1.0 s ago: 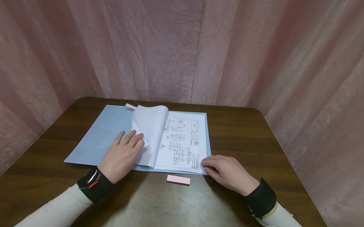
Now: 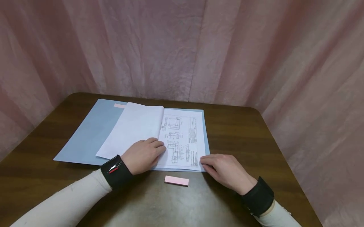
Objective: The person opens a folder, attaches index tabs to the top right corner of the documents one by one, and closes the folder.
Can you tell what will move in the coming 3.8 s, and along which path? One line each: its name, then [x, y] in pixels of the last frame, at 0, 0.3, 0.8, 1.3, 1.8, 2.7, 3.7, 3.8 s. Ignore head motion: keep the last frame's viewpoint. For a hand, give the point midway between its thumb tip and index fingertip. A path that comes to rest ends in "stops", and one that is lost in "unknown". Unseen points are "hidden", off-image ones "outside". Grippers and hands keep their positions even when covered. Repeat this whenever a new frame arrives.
pink index tab pad: [177, 181] [177, 181] [177, 181] [177, 181] [177, 181] [179, 187] [182, 172] [183, 162]
left hand: [161, 154] [162, 151] [163, 152] [170, 170] [168, 180] [173, 187] [175, 172] [178, 162]
right hand: [199, 166] [200, 166] [199, 166] [199, 166] [199, 166] [199, 166] [200, 162] [200, 155]

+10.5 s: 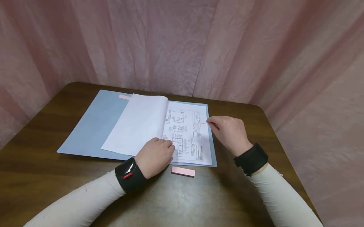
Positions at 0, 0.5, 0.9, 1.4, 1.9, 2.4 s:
pink index tab: [205, 123] [206, 113] [205, 107] [203, 108] stops
right hand: [206, 123] [208, 114] [207, 108] [203, 109] [205, 110] [204, 112]

